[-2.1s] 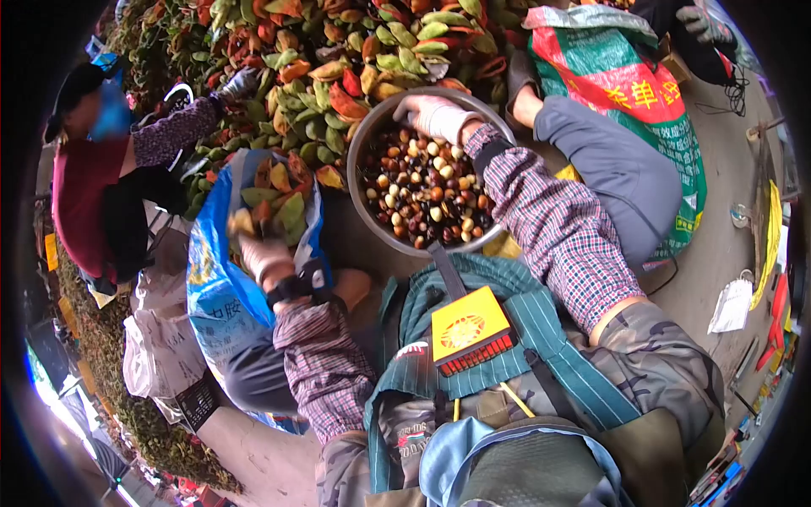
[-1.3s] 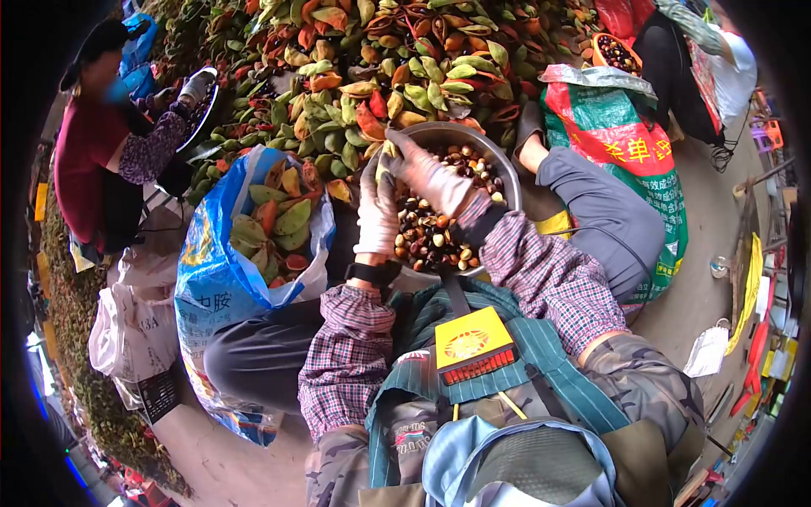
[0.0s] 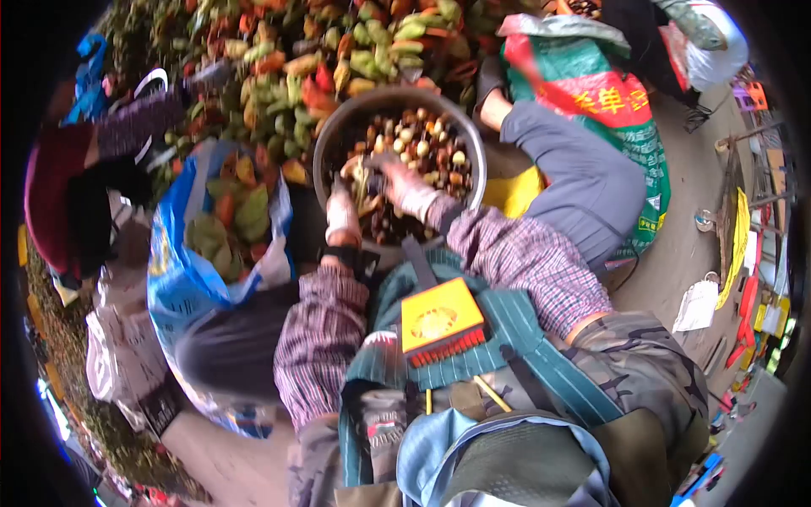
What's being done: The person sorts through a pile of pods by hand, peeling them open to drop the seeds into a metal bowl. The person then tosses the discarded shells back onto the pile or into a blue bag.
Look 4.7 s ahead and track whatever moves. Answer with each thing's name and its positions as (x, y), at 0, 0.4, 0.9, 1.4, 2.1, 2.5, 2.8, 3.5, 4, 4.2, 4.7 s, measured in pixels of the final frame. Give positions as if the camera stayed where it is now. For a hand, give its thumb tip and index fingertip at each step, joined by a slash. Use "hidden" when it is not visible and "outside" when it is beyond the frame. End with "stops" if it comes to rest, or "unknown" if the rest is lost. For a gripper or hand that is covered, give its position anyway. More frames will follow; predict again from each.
yellow-green pod: (364, 181) (359, 188) (374, 182) (381, 183) (275, 192) (219, 200) hidden hidden hidden hidden hidden
pale green pod: hidden hidden hidden hidden hidden (405, 46) (391, 50) (328, 148) (347, 136) (298, 136) (227, 160)
left hand: (340, 181)/(353, 190) (339, 165)/(346, 165) (367, 162)/(362, 160) (368, 161)/(367, 155) (341, 160)/(329, 147) (229, 188)/(213, 187) (291, 153)/(281, 142) (303, 151)/(331, 144) (339, 158)/(338, 134) (311, 149)/(297, 131) (230, 188)/(237, 169)
right hand: (370, 180)/(365, 165) (367, 193)/(360, 164) (366, 184)/(368, 167) (415, 144)/(411, 132) (333, 167)/(337, 155) (410, 79)/(407, 63) (395, 47)/(398, 42) (345, 136)/(337, 124) (347, 176)/(333, 166) (391, 149)/(382, 145) (416, 68)/(417, 52)

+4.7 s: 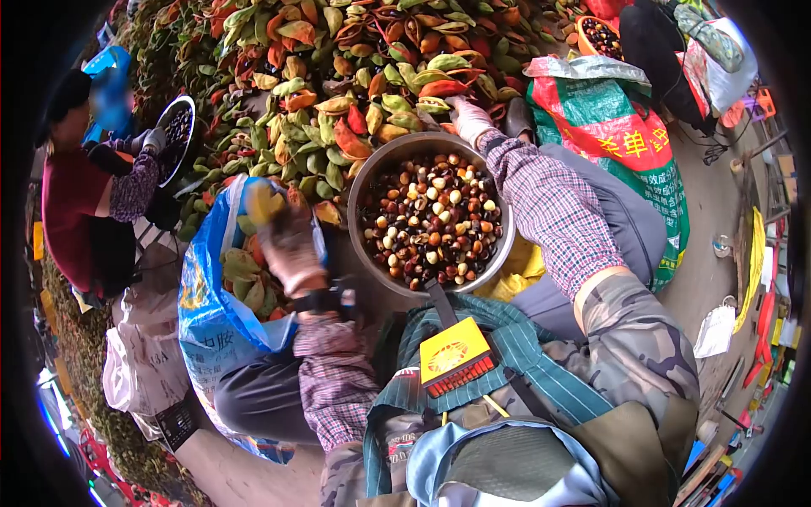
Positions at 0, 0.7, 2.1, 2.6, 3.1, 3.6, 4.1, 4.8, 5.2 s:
green pod with yellow interior: hidden (416, 132) (399, 214) (403, 220) (352, 208) hidden hidden hidden hidden
narrow yellow-green pod: hidden hidden hidden hidden (405, 197) (404, 198) (396, 218) hidden hidden
red pod: (442, 89) (442, 89) (442, 89) (442, 89) (442, 89) (442, 89) (442, 89) (439, 92) (425, 127)
left hand: (266, 231)/(273, 213) (373, 183)/(363, 169) (389, 213)/(384, 208) (399, 215)/(382, 207) (373, 204)/(341, 193) (407, 213)/(397, 192) (378, 211)/(383, 213) (277, 232)/(260, 224) (325, 186)/(317, 165)
right hand: (448, 114)/(448, 96) (412, 126)/(420, 106) (396, 228)/(398, 209) (429, 206)/(428, 178) (403, 198)/(394, 190) (404, 201)/(407, 180) (392, 241)/(394, 206) (443, 113)/(451, 105) (426, 94)/(418, 88)

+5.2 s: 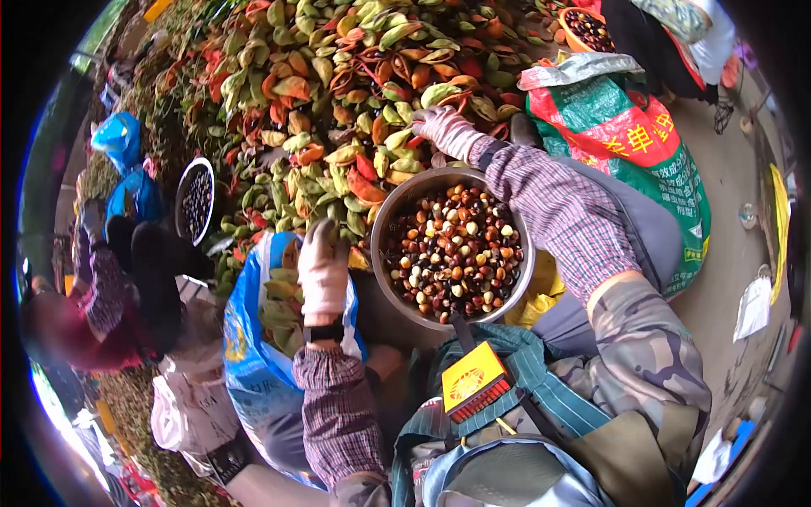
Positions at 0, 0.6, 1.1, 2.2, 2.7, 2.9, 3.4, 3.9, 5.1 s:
red pod: (432, 168) (416, 238) (411, 231) (286, 260) stops
olive-green pod: hidden (359, 284) (359, 284) (359, 284) (352, 274) (349, 269) (338, 253) (354, 264) hidden
left hand: (342, 243)/(332, 224) (401, 246)/(403, 234) (395, 244)/(391, 228) (294, 265)/(290, 268) (332, 251)/(327, 237) (303, 259)/(301, 254) (334, 264)/(320, 243) (329, 263)/(342, 254) (380, 227)/(366, 203)
right hand: (425, 133)/(417, 128) (409, 244)/(407, 224) (425, 285)/(410, 265) (384, 249)/(378, 241) (355, 292)/(354, 289) (359, 291)/(355, 286) (330, 268)/(328, 247) (365, 266)/(346, 242) (389, 189)/(377, 169)

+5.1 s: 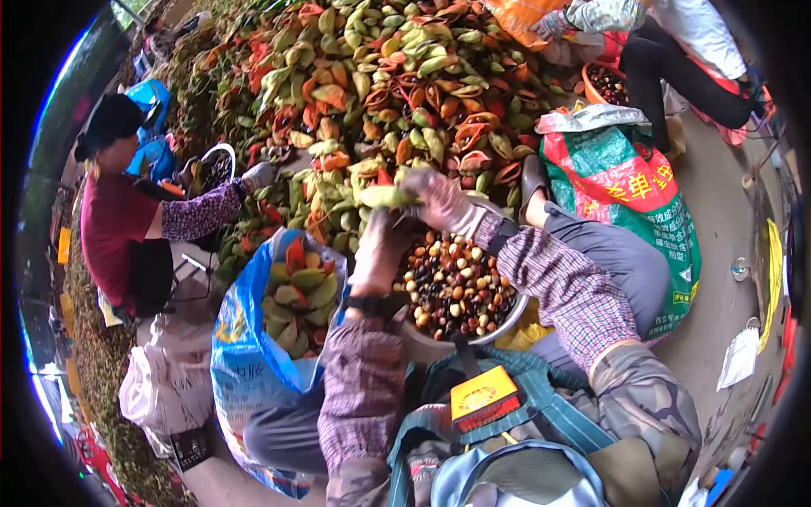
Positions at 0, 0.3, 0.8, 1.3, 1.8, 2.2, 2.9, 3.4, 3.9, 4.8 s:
long light green pod: (385, 196) (418, 224) (427, 271) (436, 269) (436, 273) (436, 264) hidden hidden hidden hidden
left hand: (398, 233)/(388, 209) (436, 249)/(413, 230) (408, 260)/(427, 259) (434, 259)/(429, 254) (435, 261)/(439, 265) (443, 261)/(440, 260) (302, 309)/(300, 299) (437, 289)/(423, 273) (433, 284)/(427, 279) (393, 233)/(403, 220)
right hand: (411, 200)/(405, 179) (407, 235)/(411, 218) (435, 254)/(434, 246) (443, 290)/(433, 253) (445, 300)/(429, 267) (439, 272)/(430, 258) (437, 280)/(425, 264) (489, 234)/(465, 220) (498, 182)/(479, 156) (439, 217)/(420, 201)

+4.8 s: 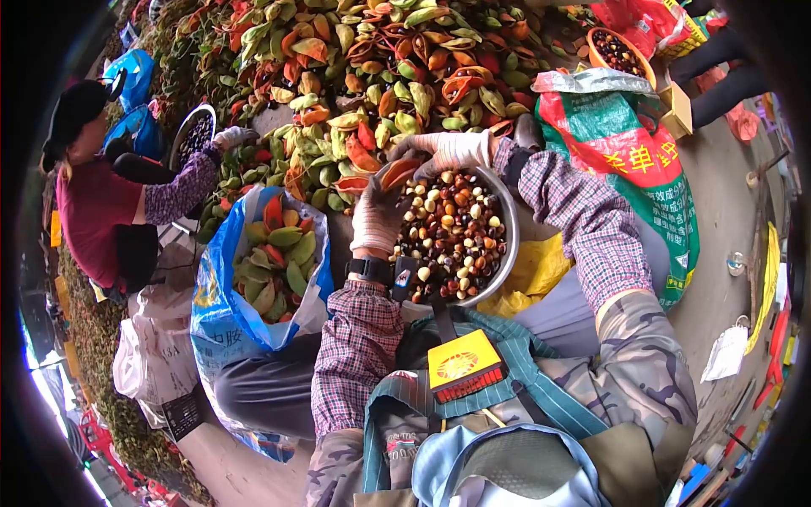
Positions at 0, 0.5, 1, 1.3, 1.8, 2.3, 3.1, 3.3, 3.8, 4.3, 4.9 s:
orange-brown open pod: (400, 174) (273, 247) hidden hidden hidden hidden hidden hidden hidden hidden hidden
orange-red split pod: hidden (453, 84) (425, 160) (403, 167) (388, 225) (400, 228) hidden hidden hidden hidden hidden
red-orange pod: hidden hidden hidden hidden hidden (446, 86) (521, 278) (408, 243) (431, 240) (400, 222) (405, 210)
left hand: (371, 188)/(382, 175) (290, 245)/(274, 235) (423, 166)/(416, 148) (405, 173)/(397, 161) (406, 241)/(397, 226) (406, 244)/(390, 219) (314, 227)/(331, 208) (388, 230)/(429, 220) (420, 245)/(432, 235) (389, 225)/(392, 211) (390, 211)/(398, 202)
right hand: (417, 172)/(396, 155) (456, 88)/(454, 75) (425, 134)/(410, 132) (409, 144)/(398, 142) (461, 80)/(464, 64) (438, 78)/(432, 71) (515, 262)/(495, 261) (416, 241)/(422, 223) (415, 225)/(413, 226) (387, 222)/(386, 216) (389, 217)/(389, 206)

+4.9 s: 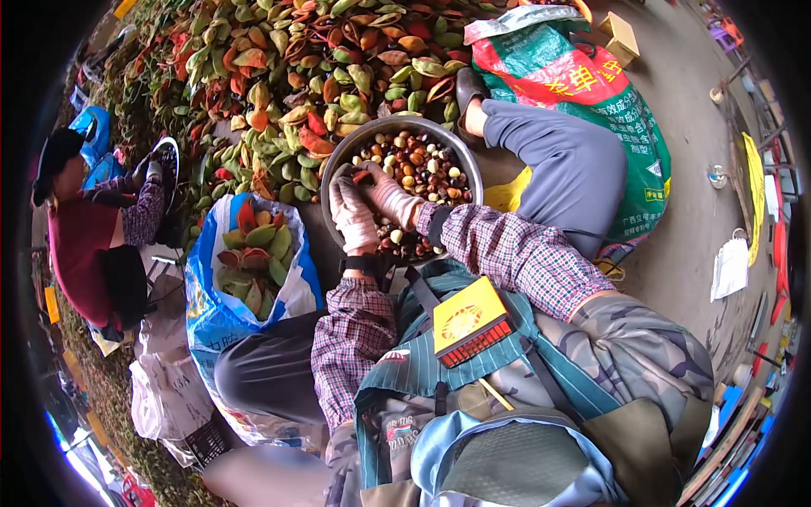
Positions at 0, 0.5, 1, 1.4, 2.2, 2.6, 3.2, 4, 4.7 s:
light green pod: hidden hidden hidden hidden hidden hidden (347, 99) (325, 120) (372, 180)
left hand: (342, 177)/(349, 169) (364, 186)/(357, 177) (371, 186)/(372, 186) (344, 179)/(355, 177) (316, 180)/(320, 173) (255, 259)/(245, 256) (272, 210)/(270, 204) (304, 153)/(305, 146) (358, 176)/(379, 180)
right hand: (348, 188)/(346, 178) (362, 178)/(357, 172) (372, 192)/(367, 185) (374, 202)/(369, 194) (368, 199)/(361, 187) (387, 146)/(378, 141) (347, 100)/(353, 92) (330, 123)/(322, 105) (374, 189)/(374, 176)

